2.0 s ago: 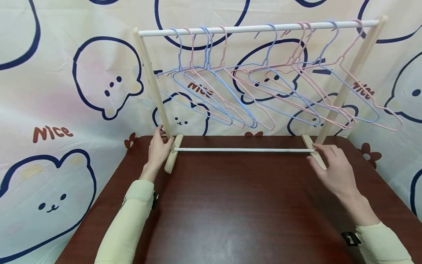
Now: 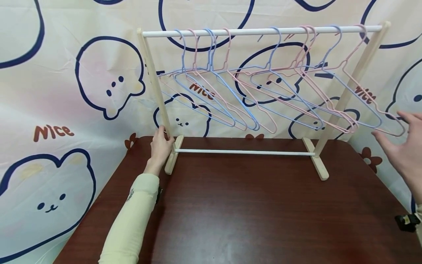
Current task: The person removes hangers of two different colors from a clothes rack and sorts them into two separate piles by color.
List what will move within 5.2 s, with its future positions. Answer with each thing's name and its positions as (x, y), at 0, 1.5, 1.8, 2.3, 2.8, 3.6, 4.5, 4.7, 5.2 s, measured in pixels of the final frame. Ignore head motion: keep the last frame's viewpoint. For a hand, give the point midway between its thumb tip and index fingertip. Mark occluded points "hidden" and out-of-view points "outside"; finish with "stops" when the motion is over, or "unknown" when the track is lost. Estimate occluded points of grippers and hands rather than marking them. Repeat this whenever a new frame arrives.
pink wire hanger: (349, 87) (351, 83) (357, 86) (369, 96) (352, 119) (331, 141) (289, 173) (285, 179) (286, 188)
right hand: (387, 119) (380, 118) (386, 120) (391, 131) (381, 152) (364, 176) (329, 200) (325, 206) (323, 214)

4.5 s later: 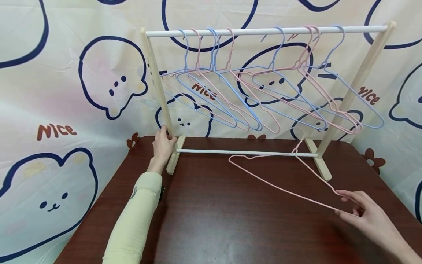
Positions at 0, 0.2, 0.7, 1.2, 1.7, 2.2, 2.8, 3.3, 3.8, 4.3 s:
pink wire hanger: (292, 174) (288, 180) (288, 189) (291, 192) (293, 191) stops
right hand: (332, 202) (328, 207) (326, 215) (328, 222) (328, 222) (330, 223) (333, 218) (341, 191) (358, 162) (377, 140)

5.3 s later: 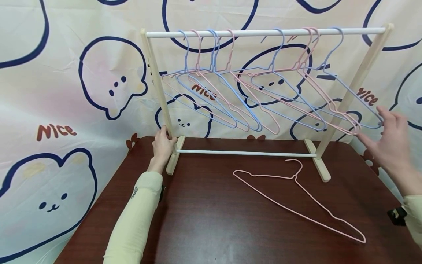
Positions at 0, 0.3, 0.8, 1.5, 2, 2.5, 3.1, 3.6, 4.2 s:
blue wire hanger: (330, 88) (328, 88) (330, 88) (352, 84) (371, 106) (362, 127) (339, 149) (301, 160) (256, 174)
right hand: (366, 121) (358, 116) (360, 116) (379, 123) (394, 159) (388, 171) (365, 181) (335, 188) (294, 195)

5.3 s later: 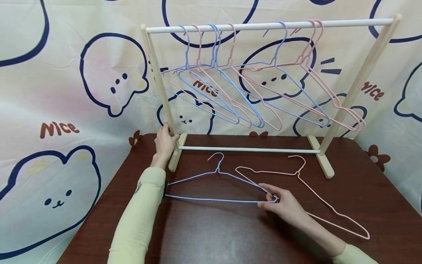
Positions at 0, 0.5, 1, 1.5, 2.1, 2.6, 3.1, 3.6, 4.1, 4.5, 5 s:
right hand: (254, 195) (248, 199) (246, 202) (249, 201) (272, 179) (311, 156) (347, 138) (358, 125) (347, 118) (342, 115) (348, 117)

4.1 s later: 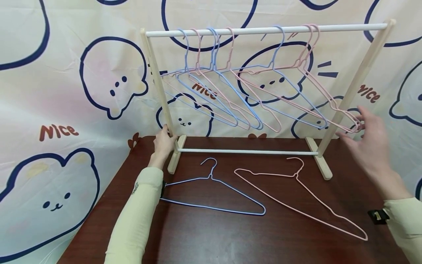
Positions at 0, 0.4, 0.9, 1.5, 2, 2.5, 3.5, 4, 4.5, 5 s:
pink wire hanger: (305, 88) (304, 89) (308, 89) (332, 85) (349, 89) (360, 92) (341, 141) (319, 158) (304, 172) (299, 183)
right hand: (344, 120) (339, 118) (345, 119) (360, 122) (374, 130) (385, 137) (374, 175) (363, 191) (350, 202) (345, 210)

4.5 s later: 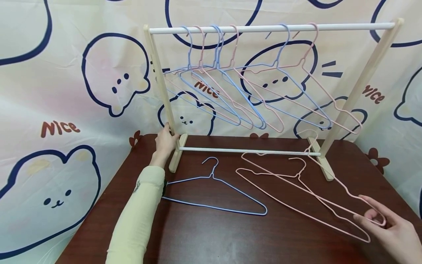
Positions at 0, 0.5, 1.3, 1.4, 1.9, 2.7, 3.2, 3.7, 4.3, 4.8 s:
pink wire hanger: (307, 173) (301, 184) (299, 191) stops
right hand: (354, 204) (348, 211) (345, 222) (344, 221) (345, 193) (349, 148) (339, 129) (342, 123) (339, 118) (337, 117)

